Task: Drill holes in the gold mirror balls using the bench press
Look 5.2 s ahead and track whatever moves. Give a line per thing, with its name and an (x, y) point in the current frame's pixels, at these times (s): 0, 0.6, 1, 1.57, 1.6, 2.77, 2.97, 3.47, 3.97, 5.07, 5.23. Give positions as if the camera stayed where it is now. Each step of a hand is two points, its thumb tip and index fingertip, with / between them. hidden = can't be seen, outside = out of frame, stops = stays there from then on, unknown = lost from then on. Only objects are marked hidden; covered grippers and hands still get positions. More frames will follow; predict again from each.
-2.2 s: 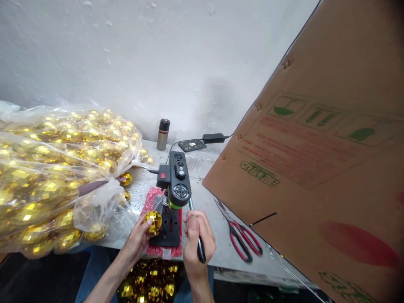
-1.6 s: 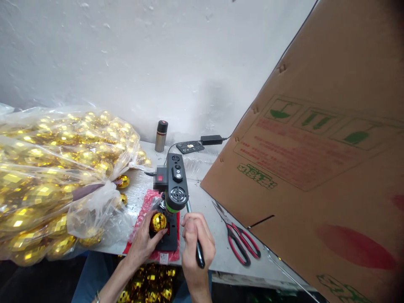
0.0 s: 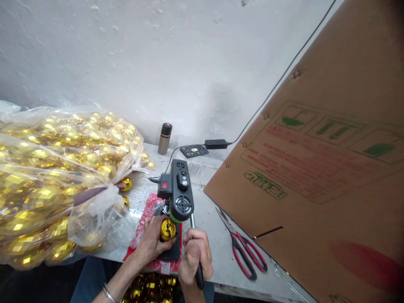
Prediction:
gold mirror ball: (126, 184) (126, 184) (126, 184) (126, 184) (126, 184) (139, 203) (142, 206) (162, 226) (166, 229) stops
drill press lever with black grip: (199, 272) (198, 271) (198, 271) (187, 264) (185, 263) (205, 265) (208, 263) (208, 262) (206, 263) (197, 270) (197, 270)
right hand: (192, 243)/(181, 252) (192, 243)/(180, 252) (193, 243)/(180, 251) (187, 247)/(176, 249) (185, 248)/(175, 249) (196, 230)/(186, 245) (198, 227)/(187, 244) (199, 229)/(187, 245) (199, 229)/(186, 245) (193, 242)/(181, 250) (194, 242)/(181, 252)

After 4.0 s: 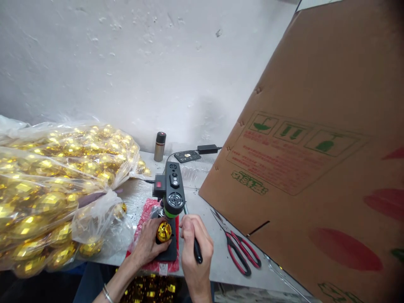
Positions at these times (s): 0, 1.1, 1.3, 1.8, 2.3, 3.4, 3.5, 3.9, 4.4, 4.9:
gold mirror ball: (121, 209) hidden hidden hidden hidden hidden hidden (147, 230) (141, 229) (152, 228)
drill press lever with black grip: (196, 247) (192, 261) (191, 260) (191, 260) (179, 255) (194, 251) (193, 251) (195, 251) (195, 250) (199, 242)
right hand: (190, 220)/(179, 235) (187, 237)/(177, 246) (188, 236)/(177, 247) (190, 236)/(178, 249) (179, 243)/(172, 247) (188, 224)/(179, 239) (188, 224)/(179, 240) (189, 222)/(179, 239) (189, 223)/(179, 239) (191, 214)/(183, 234)

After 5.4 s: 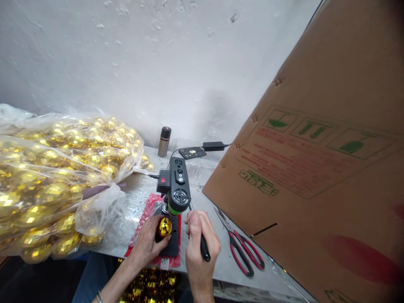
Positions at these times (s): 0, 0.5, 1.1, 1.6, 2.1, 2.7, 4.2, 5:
gold mirror ball: (164, 226) (167, 227) (168, 228) (168, 228) (169, 228) (162, 260) hidden hidden
clear plastic bag of gold balls: (66, 185) (66, 185) (66, 185) (66, 185) (66, 185) (66, 185) (32, 183) (60, 181)
drill press lever with black grip: (203, 246) (194, 257) (194, 260) (194, 260) (182, 255) (199, 249) (202, 235) (202, 235)
left hand: (166, 234)/(164, 218) (167, 237)/(167, 220) (166, 238)/(168, 220) (166, 237)/(169, 219) (169, 237)/(170, 220) (167, 280)/(163, 241) (78, 216)/(69, 210) (150, 205)/(150, 196)
right hand: (196, 215)/(186, 234) (191, 229)/(181, 244) (189, 234)/(179, 244) (189, 235)/(179, 243) (184, 240)/(175, 245) (194, 217)/(182, 231) (103, 253)/(105, 233) (175, 260)/(166, 254)

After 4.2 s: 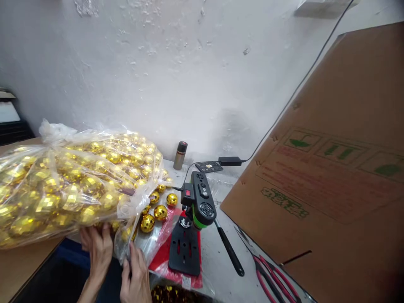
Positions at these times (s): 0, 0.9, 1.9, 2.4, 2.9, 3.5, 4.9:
gold mirror ball: (160, 213) (166, 211) (178, 238) (182, 240) (185, 244) stops
clear plastic bag of gold balls: (82, 187) (105, 188) stops
drill press lever with black grip: (232, 253) (232, 253) (230, 253) (232, 253) (231, 269) (223, 278) hidden
left hand: (106, 221)/(98, 215) (168, 217)/(168, 209) (181, 241)/(175, 225) (186, 248)/(185, 230) (188, 252)/(188, 234) stops
right hand: (125, 262)/(127, 241) (200, 279)/(190, 270) (221, 250)/(222, 235) (223, 247)/(219, 233) (222, 239)/(212, 251) (218, 252)/(205, 261) unknown

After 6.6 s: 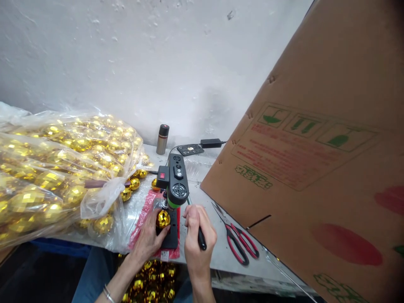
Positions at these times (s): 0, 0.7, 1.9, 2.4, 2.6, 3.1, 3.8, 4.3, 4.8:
gold mirror ball: (163, 220) (167, 221) (166, 221) (166, 221) (166, 220) (160, 232) hidden hidden hidden
gold mirror ball: (155, 184) (155, 184) (155, 184) (155, 184) (155, 184) (155, 184) (156, 185) (145, 184) (157, 219)
drill press lever with black grip: (199, 235) (193, 248) (193, 248) (192, 245) (186, 244) (202, 225) (197, 235) stops
left hand: (165, 224)/(163, 211) (168, 230)/(167, 213) (169, 230)/(168, 214) (169, 229)/(168, 212) (169, 228)/(168, 212) (165, 237)/(162, 218) (152, 188)/(154, 180) (152, 185)/(148, 182) (160, 217)/(155, 207)
right hand: (193, 209)/(184, 227) (189, 226)/(178, 235) (190, 227)/(180, 237) (188, 227)/(178, 236) (184, 229)/(175, 238) (192, 202)/(186, 222) (192, 211)/(182, 225) stops

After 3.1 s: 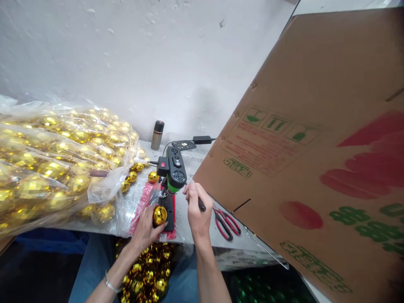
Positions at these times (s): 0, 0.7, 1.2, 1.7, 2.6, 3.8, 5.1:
gold mirror ball: (153, 178) (154, 177) (144, 176) (156, 206) (159, 207) (164, 208) (165, 210)
drill press lever with black grip: (199, 202) (196, 210) (196, 211) (196, 210) (200, 204) (196, 216) (191, 226)
left hand: (162, 222)/(160, 206) (149, 179)/(151, 172) (149, 177)/(145, 174) (158, 205)/(152, 197) (161, 215)/(160, 199) (166, 216)/(164, 202) (166, 218)/(165, 205)
right hand: (192, 184)/(186, 201) (191, 192)/(183, 204) (191, 192)/(182, 204) (191, 192)/(182, 204) (194, 183)/(186, 199) (190, 197)/(181, 206) (188, 208)/(179, 219)

